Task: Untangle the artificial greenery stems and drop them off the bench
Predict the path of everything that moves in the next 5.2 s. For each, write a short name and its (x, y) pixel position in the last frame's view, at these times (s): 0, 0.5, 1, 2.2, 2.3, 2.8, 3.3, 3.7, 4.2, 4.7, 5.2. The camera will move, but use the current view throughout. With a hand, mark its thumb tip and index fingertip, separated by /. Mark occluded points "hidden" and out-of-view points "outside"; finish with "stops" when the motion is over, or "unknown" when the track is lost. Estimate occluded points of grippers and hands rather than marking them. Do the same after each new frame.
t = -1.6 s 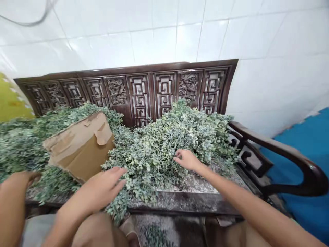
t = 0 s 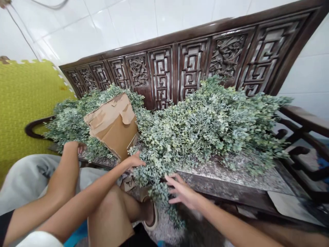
bunch of artificial greenery: (154, 177) (174, 191) (183, 220) (172, 187) stops
artificial greenery stem: hidden (174, 171) (174, 171) (171, 172) (171, 173) (190, 184) (204, 166) (185, 158) (181, 150) (177, 143) (180, 145)
left hand: (145, 164)/(142, 156) (173, 200)/(169, 185) (188, 215)/(181, 210) (163, 169)/(158, 168) (166, 168)/(159, 168) (184, 182)/(184, 184) unknown
right hand: (168, 178)/(169, 183) (180, 199)/(183, 193) (186, 211)/(190, 209) (194, 185)/(194, 180) (192, 183)/(192, 178) (187, 173)/(191, 173) (214, 159)/(219, 162) (199, 147)/(199, 147) (199, 138)/(199, 139) (192, 144)/(190, 141) (186, 152)/(194, 153)

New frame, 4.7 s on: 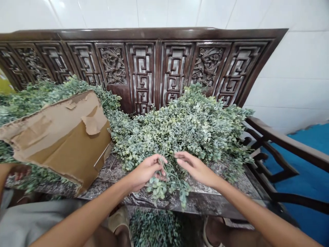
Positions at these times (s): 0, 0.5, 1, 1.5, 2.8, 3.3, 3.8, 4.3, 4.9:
artificial greenery stem: (166, 177) (166, 179) (161, 177) (161, 174) (154, 180) (159, 179) (158, 179) (159, 180) (152, 180)
left hand: (166, 166)/(166, 163) (170, 180)/(167, 171) (171, 171)/(157, 173) (168, 173)/(167, 167) (162, 162)/(158, 167) (168, 169)/(168, 169) (171, 172)/(172, 176) (172, 176)/(169, 181) (166, 168)/(163, 171)
right hand: (178, 160)/(175, 155) (173, 173)/(181, 172) (176, 169)/(177, 175) (172, 171)/(168, 167) (176, 213)/(178, 200) (170, 174)/(170, 178) (171, 178)/(178, 185) (172, 178)/(175, 187) (173, 213)/(170, 206)

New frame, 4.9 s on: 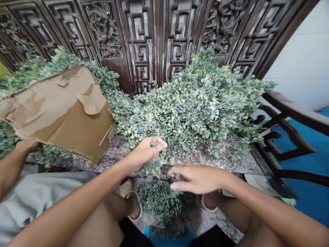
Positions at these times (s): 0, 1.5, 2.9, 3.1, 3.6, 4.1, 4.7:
artificial greenery stem: (153, 156) (161, 154) (162, 153) (163, 155) (164, 174) (159, 155) (164, 152)
left hand: (167, 145)/(164, 148) (165, 145)/(167, 147) (172, 149)/(170, 152) (173, 150)/(169, 152) (179, 178)/(177, 177) (169, 142)/(168, 144) (159, 126)/(166, 128)
right hand: (173, 184)/(171, 179) (177, 159)/(174, 150) (178, 150)/(173, 148) (181, 152)/(173, 150) (187, 172)/(174, 171) (176, 179)/(173, 167) (171, 157)/(168, 144)

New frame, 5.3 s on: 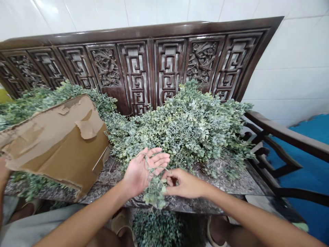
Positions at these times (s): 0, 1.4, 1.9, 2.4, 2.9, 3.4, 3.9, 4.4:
artificial greenery stem: (155, 181) (154, 178) (155, 176) (155, 174) (155, 180) (148, 175) (145, 170) (148, 176)
left hand: (149, 149)/(160, 150) (168, 170)/(168, 178) (169, 168)/(168, 175) (162, 172)/(162, 176) (156, 175)/(156, 177) (155, 156)/(152, 163) (145, 165)/(144, 165) (152, 153)/(148, 158)
right hand: (162, 193)/(163, 187) (171, 165)/(164, 164) (171, 167)/(163, 166) (165, 175)/(160, 174) (167, 181)/(162, 187) (179, 220)/(176, 227) (184, 181)/(204, 188) (175, 212)/(176, 204)

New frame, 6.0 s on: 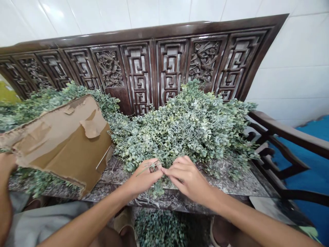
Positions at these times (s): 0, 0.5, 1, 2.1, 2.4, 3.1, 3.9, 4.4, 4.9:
artificial greenery stem: (156, 173) (156, 169) (161, 172) (157, 168) (158, 168) (156, 169) (160, 168) (156, 169) (163, 180)
left hand: (163, 172)/(159, 176) (159, 157)/(159, 162) (162, 161)/(170, 158) (168, 169)/(165, 167) (167, 170)/(166, 168) (166, 170)/(163, 178) (163, 173)/(164, 177) (167, 169)/(162, 177) (160, 182)/(161, 181)
right hand: (168, 175)/(159, 172) (175, 211)/(175, 200) (167, 167)/(166, 165) (171, 172)/(166, 166) (170, 173)/(165, 171) (171, 171)/(165, 170) (170, 174)/(167, 169) (169, 174)/(164, 170) (169, 178)/(163, 182)

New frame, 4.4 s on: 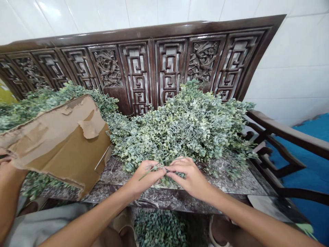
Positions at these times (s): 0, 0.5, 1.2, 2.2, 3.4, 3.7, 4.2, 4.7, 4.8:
artificial greenery stem: (156, 169) (163, 181) (145, 168) (144, 167) hidden hidden hidden hidden hidden
left hand: (166, 169)/(162, 177) (160, 182)/(161, 181) (151, 166)/(152, 166) (159, 164)/(158, 173) (172, 185)/(174, 178) (170, 190)/(170, 186) (159, 197)/(160, 193) (145, 217)/(148, 205) (146, 211)/(146, 202)
right hand: (169, 174)/(164, 170) (169, 178)/(163, 182) (173, 189)/(166, 184) (169, 217)/(170, 213) unknown

